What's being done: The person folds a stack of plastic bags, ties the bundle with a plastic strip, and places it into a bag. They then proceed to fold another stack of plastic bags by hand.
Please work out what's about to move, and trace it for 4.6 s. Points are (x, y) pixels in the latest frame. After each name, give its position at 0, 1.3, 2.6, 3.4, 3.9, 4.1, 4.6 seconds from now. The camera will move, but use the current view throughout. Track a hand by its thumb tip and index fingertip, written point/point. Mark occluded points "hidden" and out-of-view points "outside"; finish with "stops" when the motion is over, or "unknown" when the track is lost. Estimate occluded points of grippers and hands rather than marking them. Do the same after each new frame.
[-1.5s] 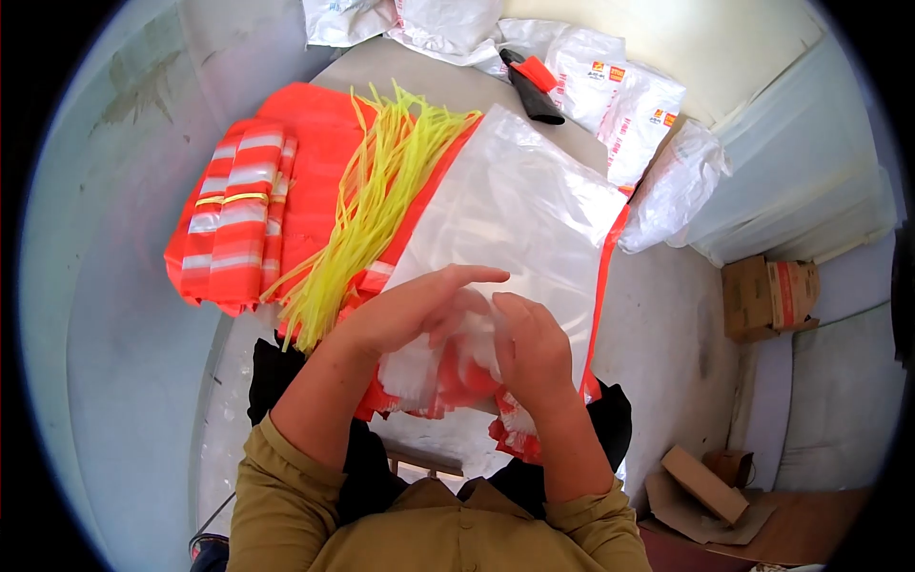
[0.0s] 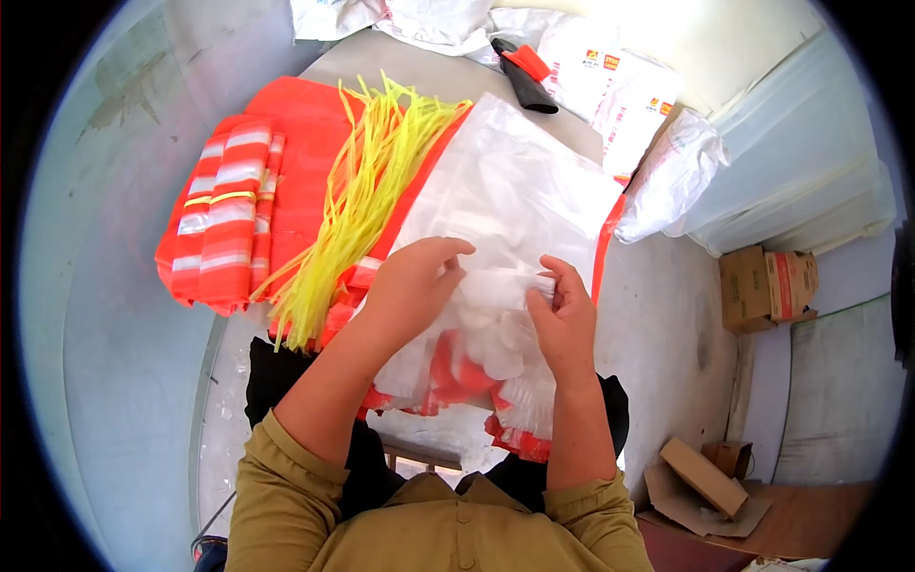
small stack of clear plastic bags: (497, 289) (515, 310) (531, 330) (521, 297) (513, 295) (516, 295) (508, 302)
left hand: (456, 275)/(467, 251) (487, 325)/(510, 300) (483, 326)/(504, 317) (485, 333)/(500, 321) (497, 328)/(511, 314) (490, 324)/(505, 313) (493, 309)/(503, 288)
right hand: (535, 289)/(542, 261) (539, 331)/(534, 315) (583, 351)/(564, 337) (556, 303)/(543, 276) (523, 293)/(525, 266) (536, 297)/(533, 272) (519, 331)/(515, 313)

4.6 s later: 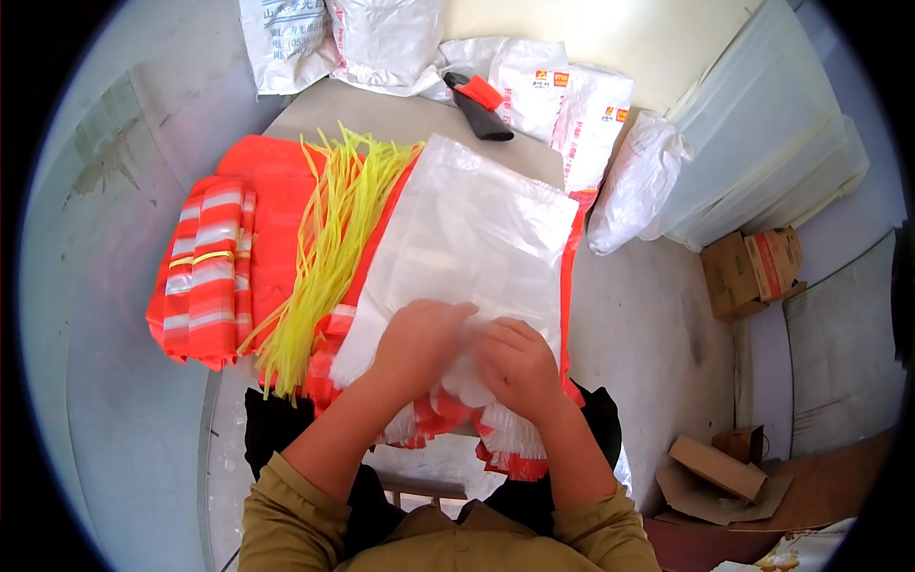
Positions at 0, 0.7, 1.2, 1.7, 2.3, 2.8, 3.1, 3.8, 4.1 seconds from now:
small stack of clear plastic bags: (472, 332) (465, 332) (469, 341) (469, 341) (466, 319) (465, 311) (473, 321) (486, 327) (498, 352)
left hand: (459, 340)/(466, 320) (447, 330)/(456, 313) (443, 338)/(448, 329) (432, 351)/(427, 340) (419, 321)/(417, 304) (417, 310)/(421, 296) (418, 308)/(420, 295) (407, 333)/(423, 323) (416, 357)/(445, 348)
right hand: (485, 358)/(478, 341) (492, 339)/(479, 316) (502, 348)/(490, 327) (520, 348)/(511, 335) (510, 307)/(510, 313) (506, 297)/(514, 291) (532, 352)/(527, 326) (561, 357)/(548, 338) (564, 390)/(552, 372)

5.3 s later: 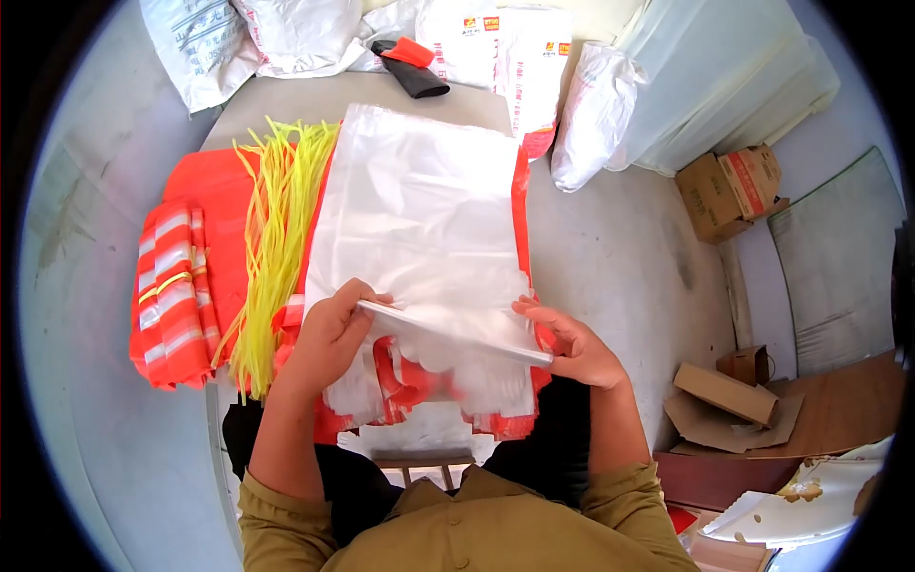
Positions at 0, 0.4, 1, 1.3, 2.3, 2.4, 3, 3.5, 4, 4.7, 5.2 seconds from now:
small stack of clear plastic bags: (455, 325) (453, 326) (451, 313) (443, 293) (438, 296) (440, 295) (522, 329) (496, 405) (487, 410) (498, 430) (533, 406)
left hand: (365, 313)/(375, 313) (370, 310)/(378, 305) (361, 302)/(365, 297) (369, 277)/(360, 258) (410, 329)/(408, 275) (411, 329)/(409, 275) (489, 376)/(493, 353) (483, 415)/(486, 393) (486, 423)/(482, 397) (504, 460)/(497, 430) (264, 359)/(238, 343)
right hand: (545, 357)/(521, 313) (532, 367)/(515, 309) (518, 337)/(510, 320) (520, 296)/(517, 288) (487, 326)/(478, 286) (498, 322)/(487, 291) (697, 375)/(667, 317) (529, 405)/(520, 385) (508, 415)/(513, 399) (505, 434)/(519, 387) (544, 412)/(565, 369)

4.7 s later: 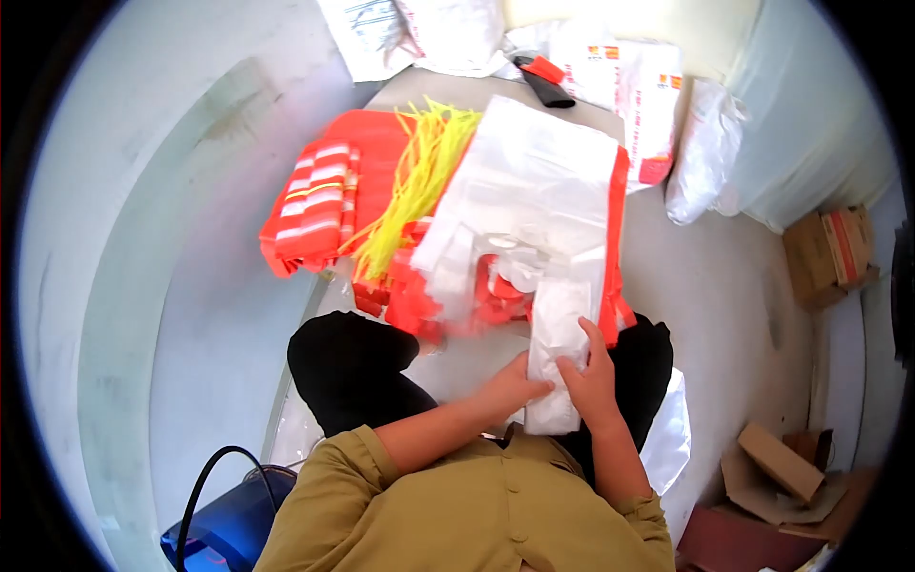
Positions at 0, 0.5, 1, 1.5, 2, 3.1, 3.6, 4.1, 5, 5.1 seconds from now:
small stack of clear plastic bags: (558, 352) (594, 336) (609, 334) (625, 326) (564, 260) (573, 276) stops
yellow plastic strip: hidden hidden (376, 200) (494, 211) (505, 222) (537, 262) (542, 258) (544, 260) (559, 249) (556, 250)
left hand: (554, 383)/(557, 360) (391, 241)/(374, 227) (348, 241)/(344, 233) (569, 309)/(576, 294) (535, 283)/(581, 305) (551, 317)/(565, 331) (503, 259)/(508, 253) (503, 252)/(496, 230) (554, 234)/(559, 231) (548, 231)/(554, 229)
right hand: (562, 359)/(584, 318) (600, 345)/(625, 311) (619, 332)/(643, 304) (643, 320)/(661, 294) (598, 267)/(612, 240) (680, 316)/(683, 304) (632, 290)/(631, 276) (635, 284)/(635, 270) (628, 242)/(631, 235) (638, 248)/(640, 242)

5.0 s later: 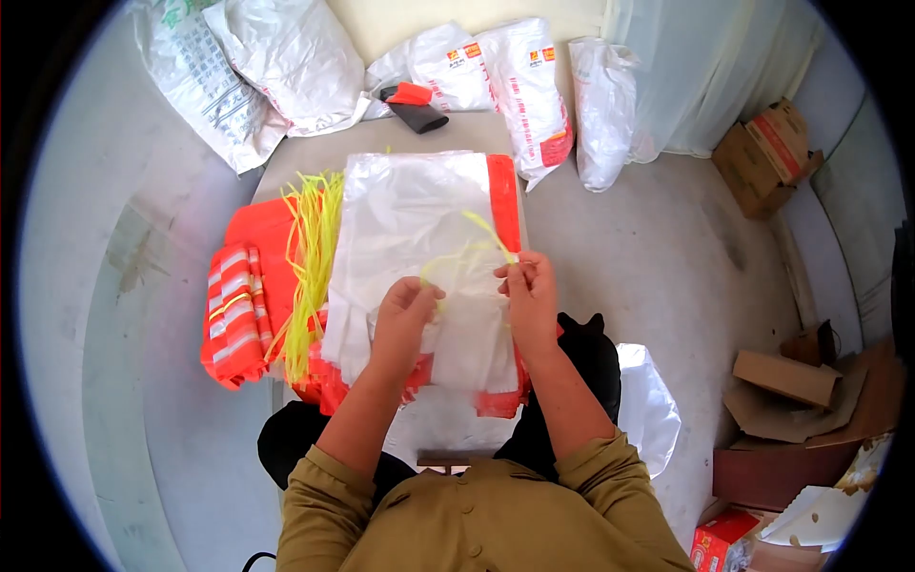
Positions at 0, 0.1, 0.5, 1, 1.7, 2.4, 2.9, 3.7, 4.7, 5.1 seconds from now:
small stack of clear plastic bags: (472, 317) (472, 317) (472, 317) (472, 317) (479, 318) (482, 311) (486, 318) (491, 329) stops
yellow plastic strip: (440, 305) (439, 307) (512, 315) (451, 295) (470, 301) (485, 304) (475, 311) (495, 306) (480, 297) (486, 307)
left hand: (431, 292)/(435, 287) (424, 290)/(430, 286) (431, 292)/(441, 291) (451, 305)/(463, 287) (459, 308)/(459, 301) (448, 305)/(442, 310) (456, 313)/(447, 316) (489, 320)/(494, 301) (478, 323)/(475, 316) (474, 326)/(471, 320)
right hand: (513, 268)/(515, 258) (526, 270)/(528, 261) (542, 304)/(538, 292) (475, 321)/(465, 317) (483, 308)/(476, 289) (528, 305)/(528, 305) (487, 302)/(503, 310) (487, 323)/(489, 317) (492, 322)/(485, 306) (496, 320)/(491, 295)

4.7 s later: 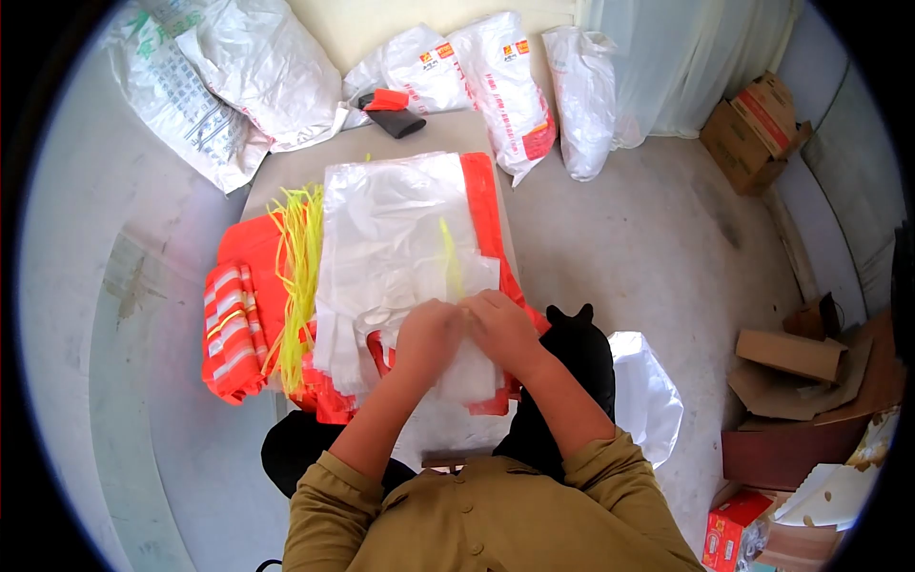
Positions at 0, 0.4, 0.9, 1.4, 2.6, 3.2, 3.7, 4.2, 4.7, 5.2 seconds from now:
small stack of clear plastic bags: (469, 329) (469, 329) (469, 329) (469, 329) (475, 378) (481, 396) (489, 400) (522, 408) (621, 413) (616, 409)
yellow plastic strip: (459, 297) (466, 307) (465, 316) (471, 323) (479, 381) (482, 399) (491, 409) (533, 428) (622, 431) (618, 409)
left hand: (459, 323)/(456, 316) (455, 326)/(453, 320) (455, 325)/(455, 319) (443, 319)/(443, 313) (463, 384)/(472, 376) (489, 411)/(486, 384) (504, 421)/(502, 394) (494, 377)/(499, 355) (550, 425)/(561, 422) (540, 413)/(548, 424)
right hand: (472, 321)/(464, 306) (477, 319)/(469, 294) (478, 330)/(471, 321) (505, 333)/(504, 325) (500, 388)/(503, 355) (506, 384)/(506, 354) (513, 398)/(512, 364) (549, 430)/(552, 379) (628, 436)/(636, 422) (622, 427)/(631, 418)

